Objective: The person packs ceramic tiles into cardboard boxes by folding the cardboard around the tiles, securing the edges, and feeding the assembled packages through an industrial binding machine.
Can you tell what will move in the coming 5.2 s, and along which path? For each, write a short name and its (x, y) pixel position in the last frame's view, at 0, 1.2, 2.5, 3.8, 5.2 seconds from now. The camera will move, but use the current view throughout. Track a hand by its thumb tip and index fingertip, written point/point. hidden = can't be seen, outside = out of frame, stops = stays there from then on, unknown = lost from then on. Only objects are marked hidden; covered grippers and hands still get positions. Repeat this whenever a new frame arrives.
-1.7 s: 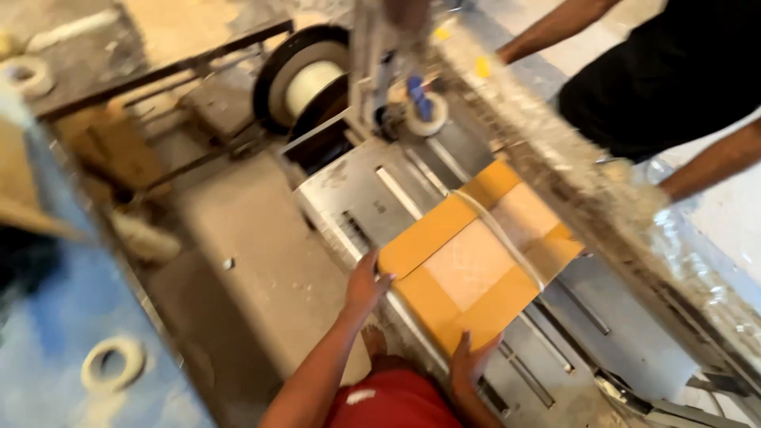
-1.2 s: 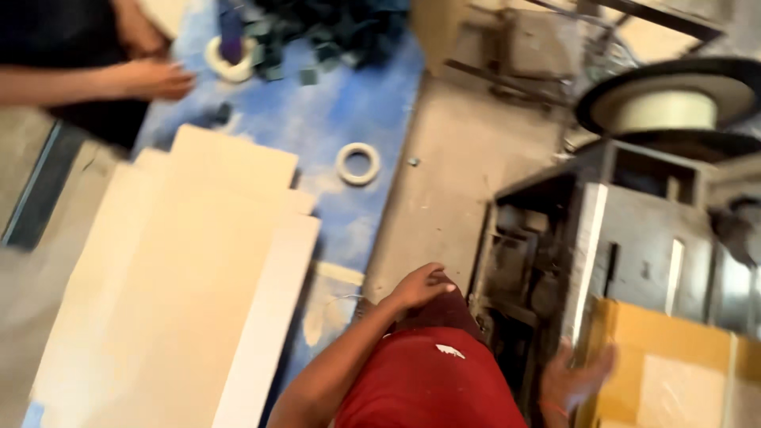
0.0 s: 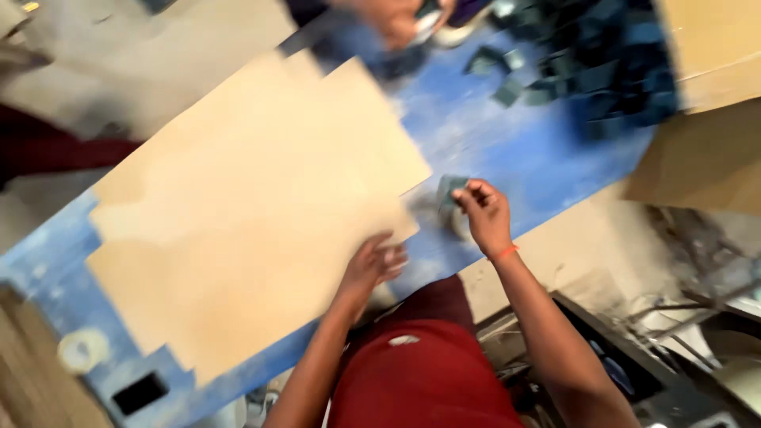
dark green plastic corner protector: (452, 190) (253, 345) (216, 313) (211, 320) (208, 313)
dark green plastic corner protector: hidden hidden (416, 191) (414, 182) (401, 193)
left hand: (392, 255)/(392, 236) (240, 353)/(252, 340) (210, 312)/(212, 308) (201, 321)/(206, 315) (207, 315)/(202, 317)
right hand: (463, 187)/(466, 191) (370, 318)/(373, 293) (422, 189)/(416, 186) (414, 185)/(424, 174) (404, 192)/(409, 180)

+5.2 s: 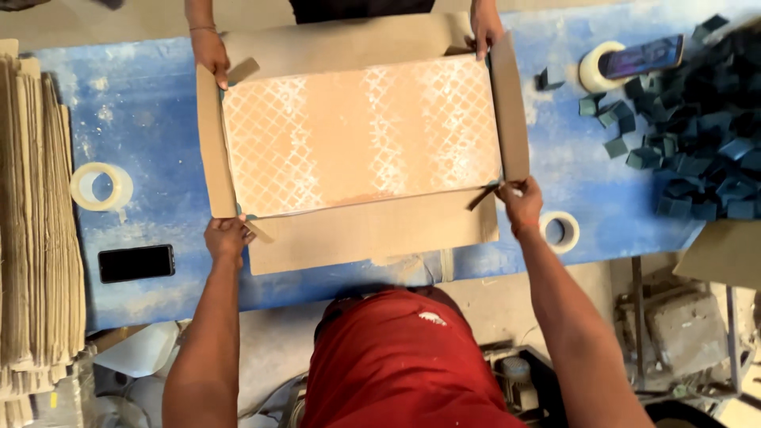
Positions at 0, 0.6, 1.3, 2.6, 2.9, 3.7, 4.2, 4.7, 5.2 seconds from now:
yellow folding cardboard box: (363, 145) (367, 107) (376, 87) (458, 322) outside outside outside outside outside
stack of patterned ceramic tiles: (361, 137) (361, 137) (361, 137) (413, 308) (435, 388) outside outside outside outside
left hand: (246, 216)/(237, 216) (293, 178)/(234, 205) (297, 243)/(262, 191) unknown
right hand: (500, 184)/(507, 177) (482, 186)/(488, 175) (472, 187)/(474, 164) (447, 356)/(471, 340) outside outside outside outside outside

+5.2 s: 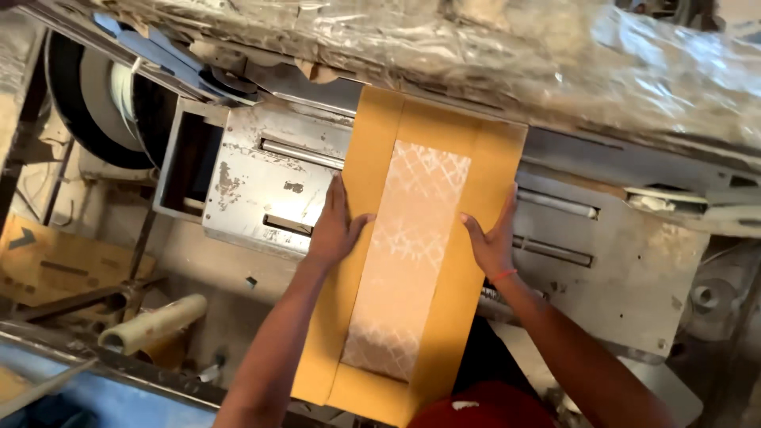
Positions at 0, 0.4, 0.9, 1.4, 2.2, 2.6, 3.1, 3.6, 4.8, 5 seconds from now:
yellow folding cardboard box: (408, 256) (402, 280) (403, 290) (407, 304) (424, 180) (413, 160) (407, 162) (258, 324) hidden hidden
stack of patterned ceramic tiles: (407, 259) (403, 261) (402, 261) (407, 269) (436, 153) (434, 125) (427, 136) hidden hidden hidden
left hand: (373, 216)/(337, 173) (445, 279)/(372, 226) (445, 280)/(374, 227) (386, 309)/(355, 281) (359, 260)/(325, 271) (357, 239)/(325, 228) (343, 366)/(325, 358) outside outside outside
right hand: (466, 213)/(514, 180) (460, 209)/(514, 179) (465, 256)/(494, 233) (463, 254)/(497, 230) (490, 181)/(528, 155) (472, 224)/(510, 201) (466, 197)/(491, 176) (194, 395)/(178, 385) outside outside

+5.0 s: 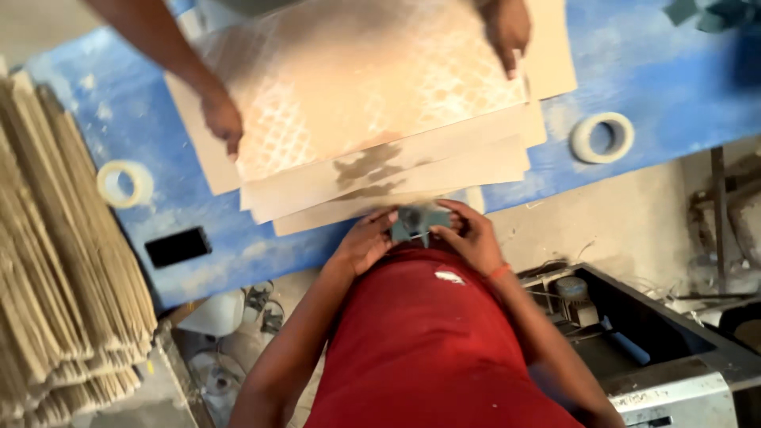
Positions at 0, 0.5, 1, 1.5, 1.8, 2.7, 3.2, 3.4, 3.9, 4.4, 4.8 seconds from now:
yellow folding cardboard box: (375, 119) (375, 119) (375, 119) (375, 119) (375, 119) (375, 119) (375, 119) (375, 119) (375, 119) (381, 87) (353, 75)
stained paper liner sheet: (380, 170) (380, 170) (380, 170) (373, 135) (370, 135) (380, 142) (386, 140) (388, 134) (376, 129) stops
dark green plastic corner protector: (407, 225) (357, 192) (355, 193) (290, 222) (254, 184) (255, 189) (258, 192) (258, 189) (270, 185) (272, 180) hidden
dark green plastic corner protector: (434, 220) (462, 257) (505, 149) (508, 74) (510, 72) (570, 127) (534, 114) (538, 111) (542, 106) (541, 99) hidden
left hand: (390, 214)/(399, 207) (349, 190)/(343, 175) (349, 188)/(345, 173) (280, 221)/(275, 213) (255, 185)/(251, 186) (251, 190)/(251, 182) (254, 192)/(253, 186) (259, 191)/(256, 183) (269, 189)/(268, 187) (265, 181)/(257, 178) (287, 178)/(252, 173)
right hand: (437, 234)/(437, 207) (478, 267)/(464, 247) (508, 151)/(504, 135) (517, 65)/(508, 87) (519, 63)/(510, 86) (588, 131)/(596, 128) (538, 106)/(536, 102) (542, 105)/(540, 103) (548, 106)/(543, 101) (542, 99)/(552, 98) (516, 132)/(513, 95)

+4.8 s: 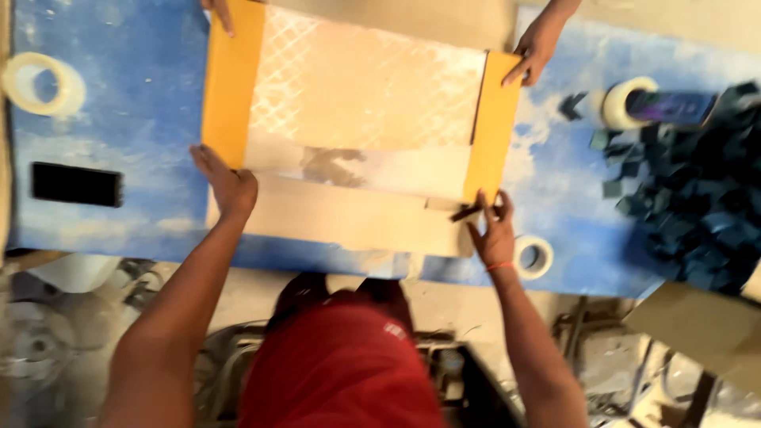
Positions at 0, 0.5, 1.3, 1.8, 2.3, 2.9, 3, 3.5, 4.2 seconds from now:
yellow folding cardboard box: (363, 113) (377, 114) (382, 75) (389, 124) (422, 310) outside outside outside outside
stack of patterned ceramic tiles: (363, 101) (363, 101) (378, 95) (372, 134) (393, 287) outside outside outside outside
stained paper liner sheet: (354, 166) (354, 166) (432, 146) (385, 175) (402, 318) outside outside outside outside
left hand: (243, 167)/(206, 145) (281, 145)/(214, 133) (251, 144)/(217, 65) (231, 37)/(230, 51) (469, 50)/(450, 62) (450, 338)/(435, 321) (452, 381)/(437, 361) outside outside
right hand: (472, 223)/(483, 193) (479, 224)/(471, 202) (462, 193)/(502, 170) (452, 206)/(470, 189) (423, 336)/(447, 321) outside outside outside outside

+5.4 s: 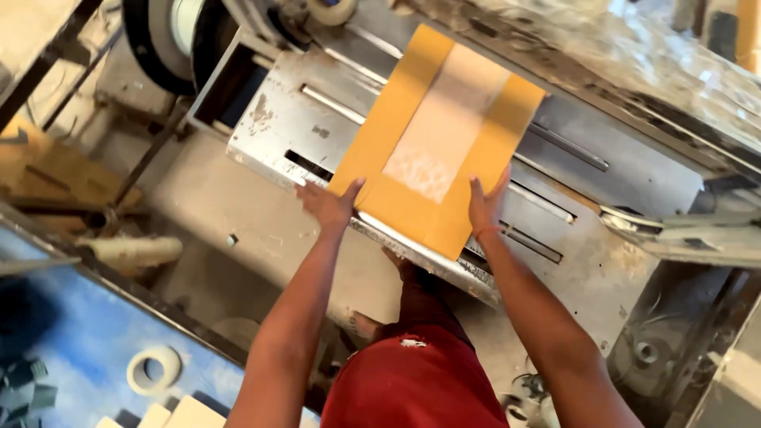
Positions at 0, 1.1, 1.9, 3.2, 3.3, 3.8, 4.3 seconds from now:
yellow folding cardboard box: (442, 137) (444, 90) hidden hidden hidden hidden hidden
stack of patterned ceramic tiles: (447, 125) (448, 87) hidden hidden hidden hidden hidden
left hand: (359, 184)/(303, 184) (396, 234)/(373, 197) (198, 391)/(197, 378) outside outside outside outside
right hand: (470, 181)/(506, 167) (466, 190)/(509, 181) (121, 361)/(94, 350) outside outside outside outside

